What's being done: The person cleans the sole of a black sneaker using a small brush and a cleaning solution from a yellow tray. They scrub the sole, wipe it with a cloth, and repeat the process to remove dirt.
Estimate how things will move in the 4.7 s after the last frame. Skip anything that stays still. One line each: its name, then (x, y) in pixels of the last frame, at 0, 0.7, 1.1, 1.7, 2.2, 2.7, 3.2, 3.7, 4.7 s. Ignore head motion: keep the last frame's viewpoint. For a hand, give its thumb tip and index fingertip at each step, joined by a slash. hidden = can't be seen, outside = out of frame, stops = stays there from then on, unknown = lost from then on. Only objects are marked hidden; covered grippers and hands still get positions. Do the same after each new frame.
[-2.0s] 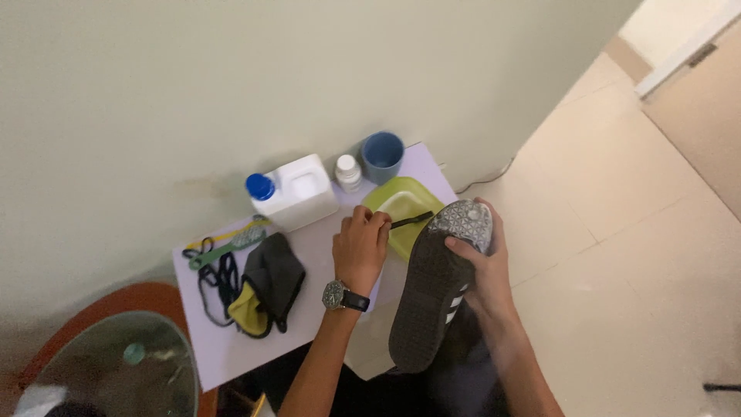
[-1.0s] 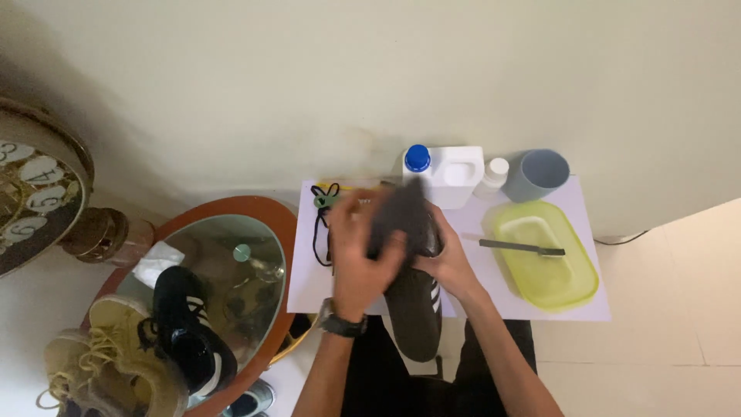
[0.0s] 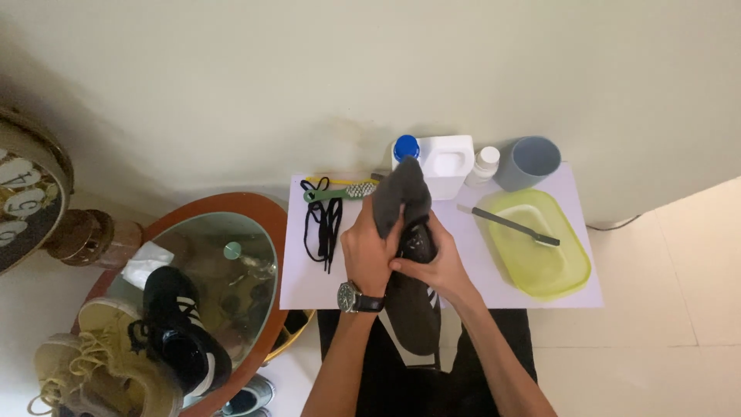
black sneaker with white stripes: (413, 287) (413, 280) (424, 270) (423, 276) (435, 251) (438, 248) (448, 234) (438, 236) (448, 253)
gray and yellow cloth: (402, 199) (338, 204) (358, 222) (419, 226) (399, 257) (412, 259) (428, 268) (459, 258) (406, 239)
left hand: (400, 210)/(383, 194) (337, 205)/(348, 192) (354, 220)/(334, 180) (429, 197)/(416, 179) (380, 234)/(387, 215) (404, 243)/(413, 222) (410, 244)/(420, 211) (447, 249)/(442, 208) (391, 210)/(396, 181)
right hand: (391, 260)/(398, 217) (411, 255)/(419, 208) (432, 240)/(443, 191) (407, 248)/(418, 216) (431, 225)/(448, 178) (438, 223)/(460, 176) (447, 216)/(464, 172) (451, 217)/(457, 180) (464, 223)/(477, 172)

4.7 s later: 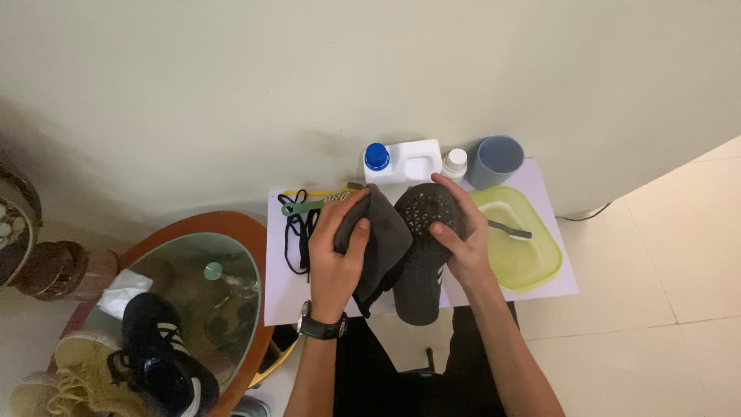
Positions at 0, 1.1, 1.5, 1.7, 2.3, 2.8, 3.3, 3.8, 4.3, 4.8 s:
black sneaker with white stripes: (423, 253) (411, 253) (412, 251) (411, 268) (409, 269) (409, 266) (414, 261) (409, 262) (419, 254) (414, 255)
gray and yellow cloth: (376, 241) (367, 229) (381, 223) (398, 228) (403, 229) (397, 224) (372, 219) (367, 208) (337, 240) (355, 242)
left hand: (362, 215)/(365, 187) (371, 203)/(365, 173) (394, 203)/(378, 180) (440, 239)/(428, 175) (428, 232)/(415, 177) (395, 207)/(399, 183) (391, 213)/(380, 162) (366, 181)/(374, 178) (317, 203)/(340, 201) (349, 210)/(365, 216)
right hand: (435, 223)/(445, 174) (400, 252)/(428, 184) (401, 246)/(428, 179) (394, 260)/(426, 187) (397, 254)/(421, 188) (389, 256)/(417, 190) (413, 260)/(440, 188) (408, 264)/(435, 195) (429, 254)/(457, 182) (435, 265)/(453, 184)

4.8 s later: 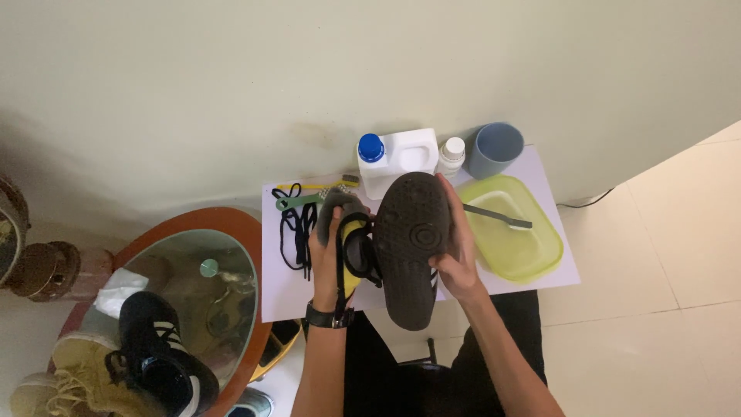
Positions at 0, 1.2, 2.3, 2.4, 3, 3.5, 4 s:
black sneaker with white stripes: (409, 249) (400, 233) (404, 221) (402, 221) (394, 220) (396, 221) (403, 224)
gray and yellow cloth: (347, 237) (333, 239) (368, 247) (368, 246) (358, 245) (359, 247) (352, 244)
left hand: (340, 204)/(358, 210) (327, 205)/(342, 199) (401, 244)/(372, 204) (399, 244)/(371, 204) (385, 243)/(356, 204) (384, 246)/(358, 204) (372, 236)/(336, 198)
right hand: (431, 259)/(448, 174) (428, 231)/(424, 165) (377, 209)/(416, 141) (378, 212)/(415, 144) (387, 243)/(399, 184) (388, 244)/(394, 191) (398, 237)/(403, 195)

